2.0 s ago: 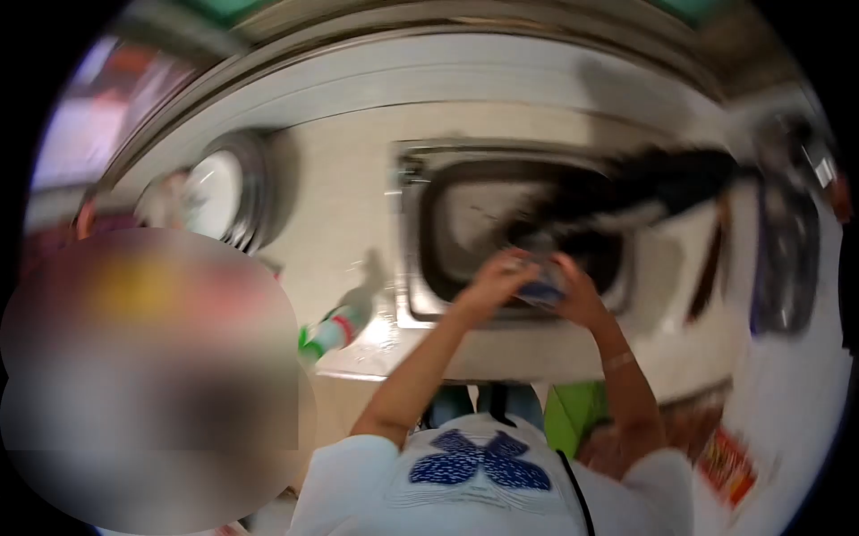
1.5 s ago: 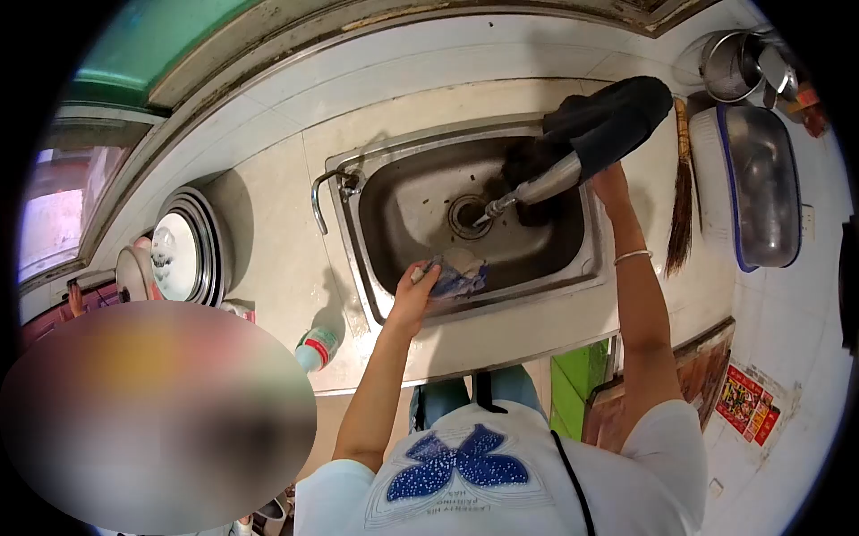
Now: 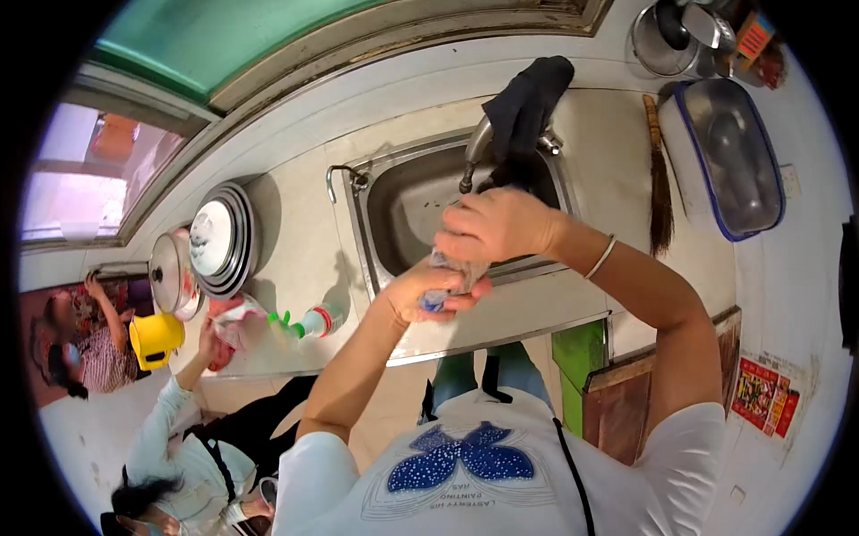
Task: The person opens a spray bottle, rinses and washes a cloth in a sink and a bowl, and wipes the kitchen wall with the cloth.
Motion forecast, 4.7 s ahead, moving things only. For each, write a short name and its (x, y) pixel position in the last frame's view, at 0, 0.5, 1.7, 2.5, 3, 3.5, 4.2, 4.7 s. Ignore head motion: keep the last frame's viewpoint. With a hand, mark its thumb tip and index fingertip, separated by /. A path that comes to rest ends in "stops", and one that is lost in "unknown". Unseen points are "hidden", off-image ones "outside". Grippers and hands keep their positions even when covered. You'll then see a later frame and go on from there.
blue and white cloth: (450, 275) (457, 228) (494, 262) (457, 354) (457, 232) (471, 259) (348, 511) outside
left hand: (452, 273)/(485, 258) (468, 247)/(457, 227) (474, 275)/(464, 235) (420, 333)/(500, 300) (473, 246)/(448, 234) (458, 284)/(447, 264) (339, 527)/(335, 520) outside
right hand: (465, 239)/(448, 233) (478, 226)/(460, 217) (484, 286)/(467, 251) (441, 294)/(420, 305) (470, 226)/(455, 215) (474, 260)/(470, 253) (345, 498)/(335, 498) outside

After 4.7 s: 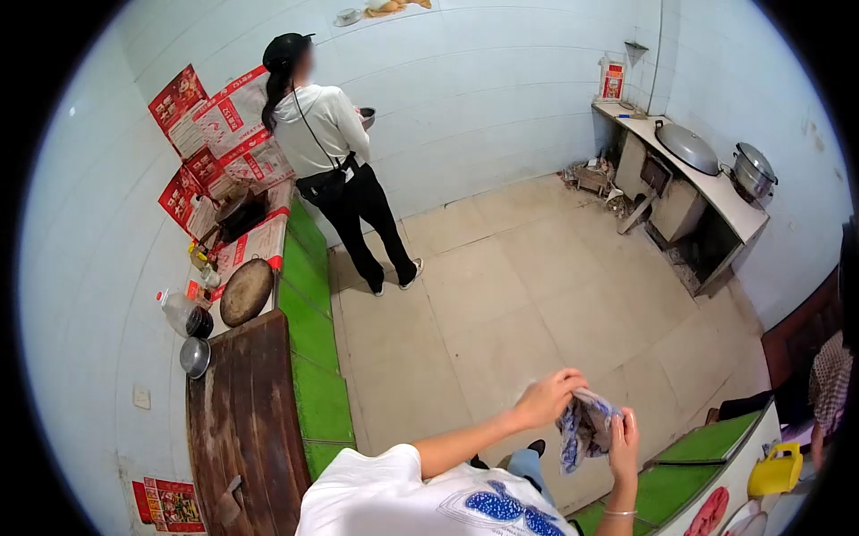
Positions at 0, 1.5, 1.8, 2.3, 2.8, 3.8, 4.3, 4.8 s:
blue and white cloth: (587, 426) (556, 266) (536, 243) (596, 218) (607, 171) (622, 134) (659, 137) (711, 164)
left hand: (573, 390)/(586, 380) (537, 257)/(559, 264) (516, 240)/(541, 243) (575, 199)/(597, 204) (592, 158)/(608, 159) (614, 126)/(624, 127) (656, 130)/(664, 135) (711, 156)/(717, 162)
right hand: (619, 413)/(615, 412) (558, 241)/(554, 235) (547, 247)/(539, 247) (666, 262)/(657, 265) (663, 218)/(657, 218) (663, 157)/(658, 156) (689, 168)/(685, 167) (732, 212)/(729, 210)

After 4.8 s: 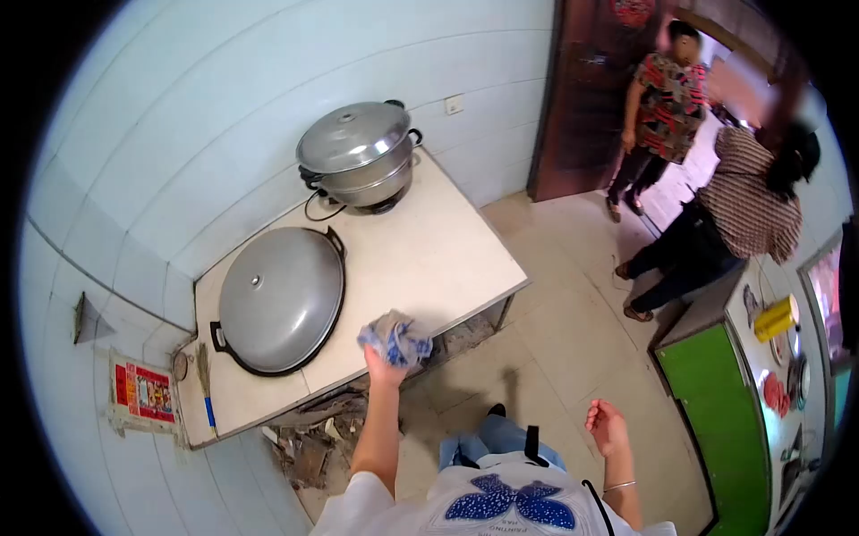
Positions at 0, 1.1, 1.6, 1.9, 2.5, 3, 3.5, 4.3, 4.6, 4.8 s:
blue and white cloth: (396, 340) (324, 218) (322, 224) (331, 233) (371, 232) (399, 235) (436, 255) (379, 274) (359, 318) (313, 380)
steel steamer pot with lid: (358, 155) (359, 155) (355, 160) (354, 157) (367, 149) (376, 148) (420, 161) (433, 153) stops
left hand: (369, 326)/(387, 312) (310, 191)/(320, 197) (318, 191)/(326, 198) (326, 206)/(331, 214) (357, 214)/(359, 214) (380, 219)/(378, 221) (417, 234)/(414, 236) (367, 257)/(377, 260) (344, 306)/(342, 300) (321, 380)/(312, 387)
right hand: (601, 398)/(593, 401) (544, 310)/(536, 315) (542, 310)/(533, 315) (556, 302)/(547, 304) (591, 311)/(584, 313) (573, 257)/(568, 261) (546, 241)/(541, 246) (457, 251)/(455, 259) (397, 270)/(388, 281) (326, 382)/(319, 381)

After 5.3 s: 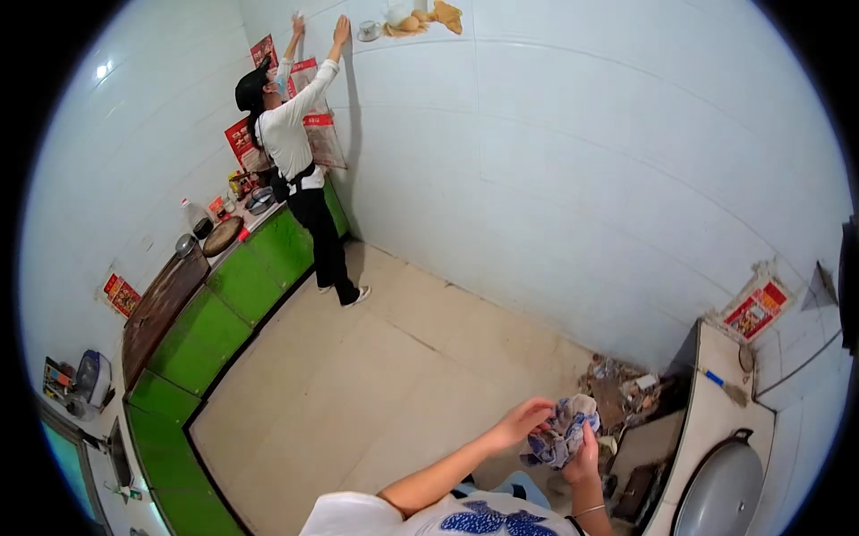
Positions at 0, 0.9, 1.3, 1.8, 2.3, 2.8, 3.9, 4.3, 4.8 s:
blue and white cloth: (564, 430) (588, 26) (655, 14) (512, 29) (723, 89) (605, 59) (685, 45) (627, 130) (567, 7)
left hand: (546, 410)/(552, 404) (558, 141)/(556, 139) (521, 81)/(519, 64) (519, 77)/(513, 60) (520, 74)/(516, 59) (513, 71)/(513, 58) (508, 74)/(510, 64) unknown
right hand: (588, 417)/(565, 407) (573, 33)/(569, 21) (647, 18)/(651, 7) (503, 30)/(498, 24) (706, 64)/(727, 76) (610, 63)/(604, 46) (675, 45)/(685, 38) (629, 133)/(616, 117) (564, 20)/(554, 7)

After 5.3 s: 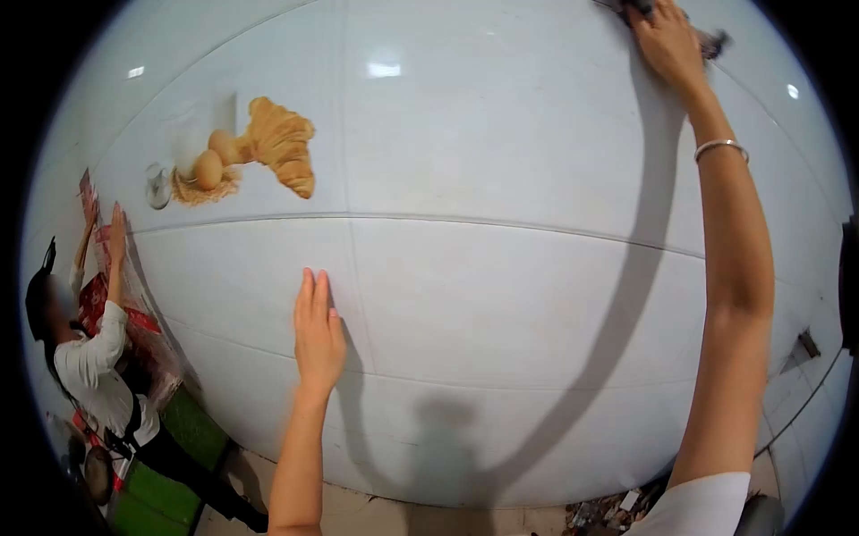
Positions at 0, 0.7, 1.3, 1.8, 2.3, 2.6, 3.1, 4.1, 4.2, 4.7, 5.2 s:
blue and white cloth: (664, 19) outside (371, 163) (353, 187) (337, 209) (348, 389) (330, 506) (90, 459) (86, 440) (113, 429) (102, 413)
left hand: (328, 308)/(320, 270) (328, 316)/(318, 278) (316, 349)/(305, 320) unknown
right hand: (627, 16)/outside (495, 15)/outside (409, 185)/(383, 167) unknown

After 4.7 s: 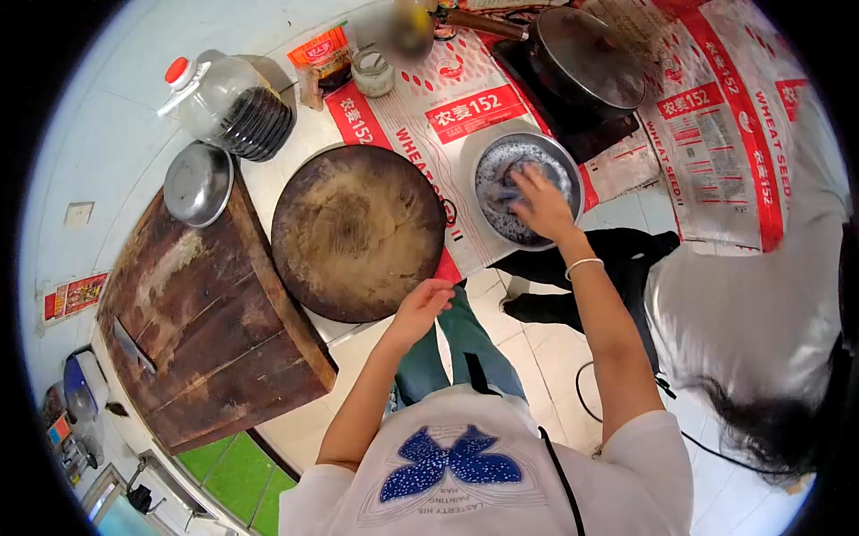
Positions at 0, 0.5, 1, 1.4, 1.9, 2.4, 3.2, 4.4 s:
blue and white cloth: (517, 185) (556, 176) (517, 191) (564, 184) (548, 189) (547, 187) hidden (556, 512)
left hand: (445, 289)/(451, 283) (455, 247)/(463, 242) (473, 249)/(478, 245) (535, 201)/(523, 167) (543, 199)/(541, 172) (522, 154)/(540, 163) (559, 189)/(556, 175) (560, 512)/(567, 506)
right hand: (519, 199)/(515, 180) (586, 168)/(581, 157) (537, 195)/(535, 182) (594, 172)/(589, 167) (566, 174)/(541, 171) (547, 178)/(552, 175) (537, 169)/(523, 173) (545, 526)/(543, 520)

